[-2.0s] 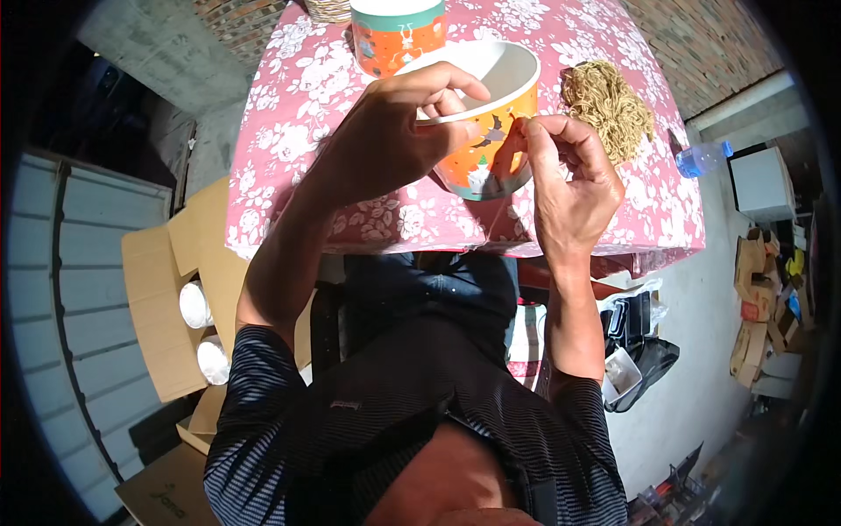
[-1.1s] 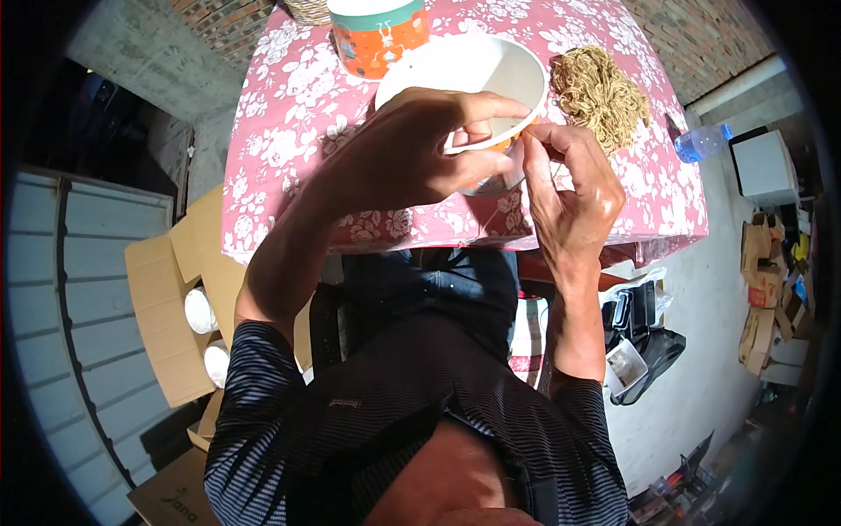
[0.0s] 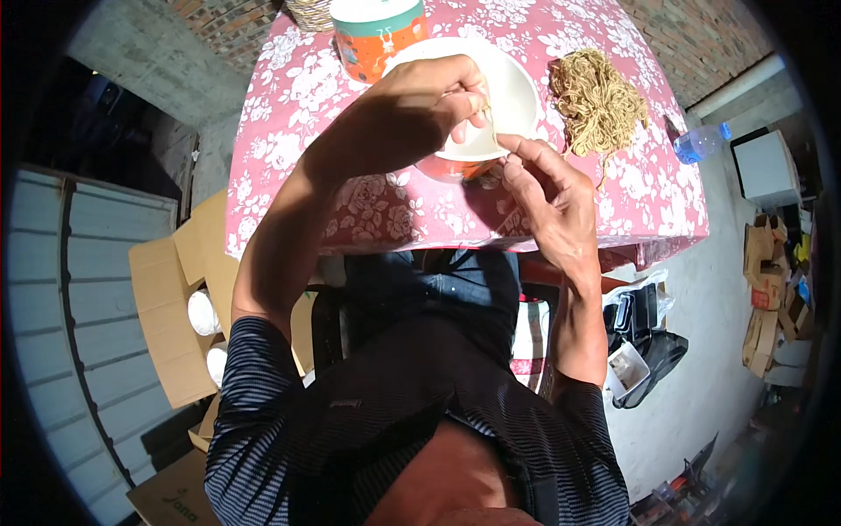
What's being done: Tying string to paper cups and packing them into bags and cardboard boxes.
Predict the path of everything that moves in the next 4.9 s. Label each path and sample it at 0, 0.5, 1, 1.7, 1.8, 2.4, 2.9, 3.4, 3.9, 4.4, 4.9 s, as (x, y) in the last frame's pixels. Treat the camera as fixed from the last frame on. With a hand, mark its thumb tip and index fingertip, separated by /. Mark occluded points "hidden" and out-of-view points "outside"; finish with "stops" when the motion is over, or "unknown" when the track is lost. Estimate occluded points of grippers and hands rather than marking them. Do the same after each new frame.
orange printed paper cup: (467, 108) (456, 109) (450, 104) (447, 102) (448, 103) (489, 113) (486, 108) (484, 105) (489, 98) stops
piece of tan twine: (493, 126) (502, 125) (481, 126) (486, 123) (483, 126) (541, 157) (532, 157) (537, 164) (558, 163) (542, 160) (553, 168)
left hand: (475, 111)/(475, 114) (492, 106)/(492, 111) (467, 109)/(465, 109) (485, 112)/(476, 112) (495, 104)/(491, 110) (529, 162)/(521, 159) (527, 141)/(516, 146) (529, 155)/(543, 130) (537, 150)/(535, 145) (527, 131)/(522, 131) (534, 139)/(531, 139)
right hand: (509, 171)/(503, 145) (493, 150)/(488, 153) (482, 140)/(477, 141) (479, 142)/(496, 126) (495, 157)/(520, 131) (558, 141)/(555, 138) (521, 177)/(532, 151) (535, 174)/(539, 177) (568, 159)/(562, 151) (545, 177)/(547, 165) (590, 167)/(584, 141)

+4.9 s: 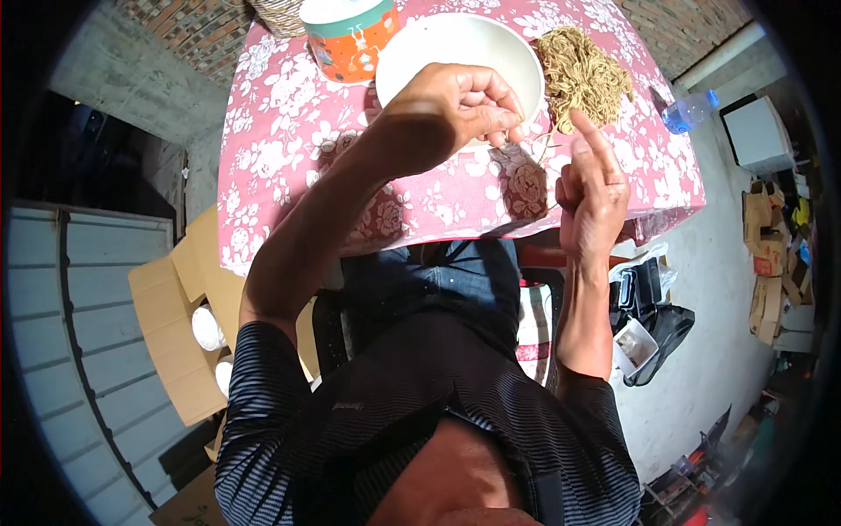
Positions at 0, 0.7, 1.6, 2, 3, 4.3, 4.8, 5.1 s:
orange printed paper cup: (463, 84) (469, 84) (478, 88) (473, 87) (465, 85) (507, 87) (426, 103) (418, 93)
piece of tan twine: (536, 147) (538, 137) (518, 144) (524, 143) (510, 146) (613, 143) (667, 161) (573, 111)
left hand: (513, 120)/(511, 120) (513, 131)/(510, 130) (507, 136)/(505, 129) (511, 138)/(501, 135) (483, 90)/(504, 85) (475, 150)/(504, 138) (341, 77)/(369, 70) (497, 154)/(494, 120)
right hand: (575, 143)/(567, 118) (520, 148)/(523, 140) (521, 149)/(524, 144) (529, 151)/(534, 148) (536, 172)/(529, 170) (701, 146)/(685, 127) (691, 159)/(681, 112) (610, 161)/(598, 81)

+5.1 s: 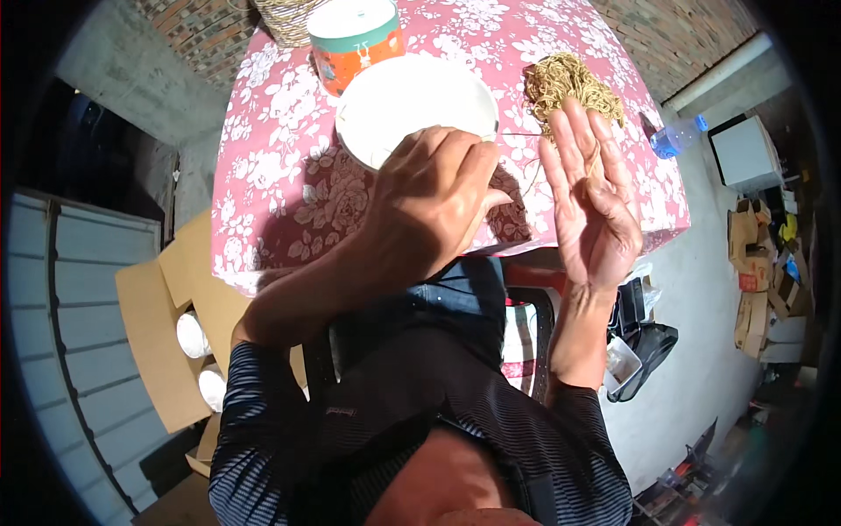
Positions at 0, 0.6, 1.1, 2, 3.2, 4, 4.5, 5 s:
orange printed paper cup: (418, 116) (498, 87) (486, 84) (487, 90) (463, 121) (474, 112) stops
piece of tan twine: (565, 139) (520, 161) (534, 167) (531, 188) (492, 108) (507, 115) stops
left hand: (491, 179)/(490, 146) (510, 193)/(502, 167) (497, 174)/(496, 173) (441, 106)/(438, 92) (439, 122)/(453, 85) (458, 140)/(469, 101) (459, 161)/(492, 113) (472, 147)/(490, 136)
right hand: (599, 188)/(590, 111) (622, 196)/(519, 108) (584, 143)/(582, 124) (554, 179)/(545, 182) (482, 133)/(487, 130) (486, 149)/(496, 155) (487, 158)/(498, 160) (493, 171)/(504, 173)

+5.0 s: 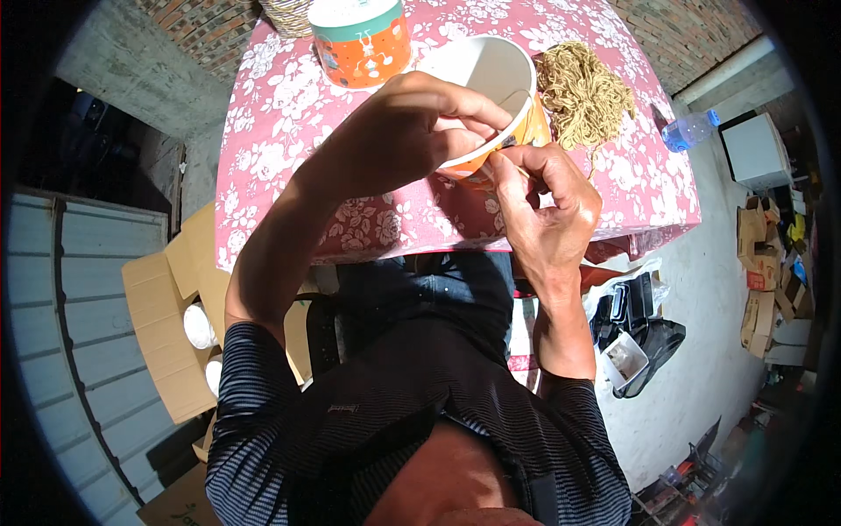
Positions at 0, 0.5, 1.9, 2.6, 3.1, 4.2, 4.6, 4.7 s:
orange printed paper cup: (484, 108) (487, 111) (470, 122) (495, 126) (487, 114) (496, 122) stops
piece of tan twine: (518, 100) (494, 133) (533, 182) (538, 141) (533, 166) (518, 173) (530, 165) (530, 165)
left hand: (480, 137)/(499, 126) (459, 133)/(491, 119) (497, 175)/(492, 181) (517, 170)/(512, 178) (516, 149)/(512, 152) (517, 164)/(522, 158) (509, 162)/(510, 160) (508, 165)/(511, 163)
right hand: (502, 161)/(513, 165) (512, 173)/(518, 129) (557, 181)/(561, 160) (557, 150)/(559, 143) (541, 178)/(549, 168) (525, 181)/(533, 167) (530, 173)/(529, 161) (533, 179)/(530, 168)

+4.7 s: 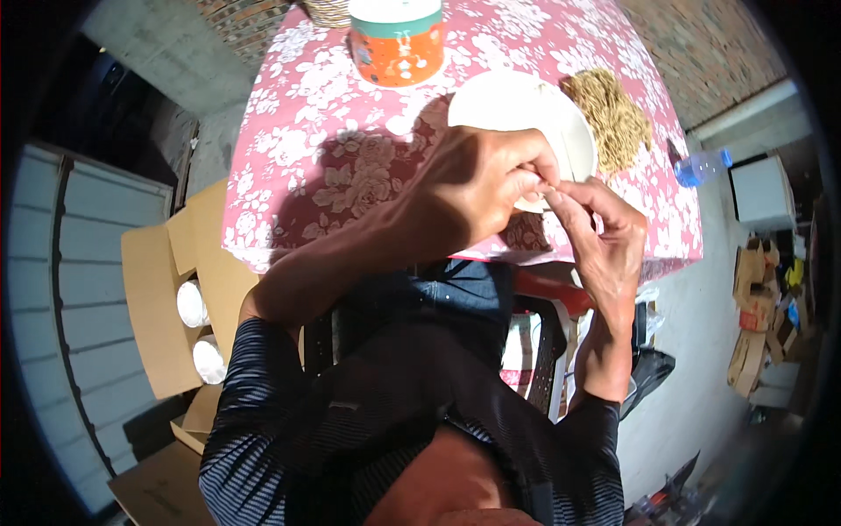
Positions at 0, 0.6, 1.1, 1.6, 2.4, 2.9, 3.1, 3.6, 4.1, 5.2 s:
orange printed paper cup: (523, 137) (518, 133) (516, 134) (520, 134) (514, 141) (494, 144) (517, 156) (454, 132) hidden hidden
piece of tan twine: (552, 184) (560, 163) (560, 165) (569, 170) (566, 200) (568, 203) (604, 197) (485, 74) hidden hidden
left hand: (532, 181)/(535, 180) (523, 175)/(523, 169) (530, 189)/(527, 185) (535, 183)/(533, 180) (511, 196)/(528, 194) (531, 209)/(533, 203) (507, 224)/(510, 218) (443, 34)/(439, 24) (330, 68)/(302, 50) (351, 87)/(334, 66)
right hand: (553, 198)/(552, 187) (546, 199)/(546, 196) (552, 196)/(558, 191) (551, 202)/(563, 199) (590, 203)/(585, 198) (588, 191)/(590, 178) (644, 168)/(648, 147) (500, 197)/(531, 113) unknown

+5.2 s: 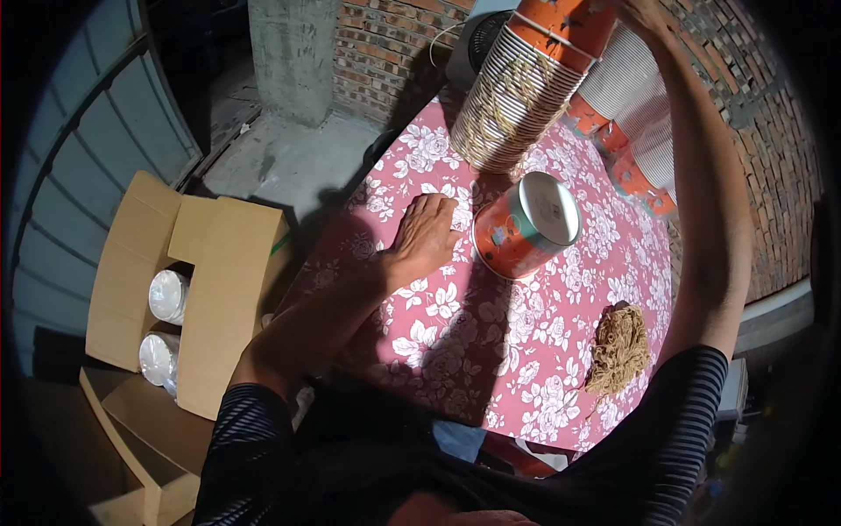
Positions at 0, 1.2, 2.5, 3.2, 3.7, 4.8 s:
orange printed paper cup: (526, 225) (530, 310) (542, 332) stops
piece of tan twine: hidden hidden (570, 384) (566, 409) (538, 424) (527, 438)
left hand: (457, 233)/(456, 205) (505, 345)/(525, 339) (544, 421)/(553, 408) (552, 449)/(547, 451) (543, 407)/(546, 402) (518, 438)/(526, 433)
right hand: outside (576, 373)/(573, 370) (590, 383)/(592, 380) (590, 381)/(590, 375) (545, 438)/(532, 434) (567, 424)/(558, 413)

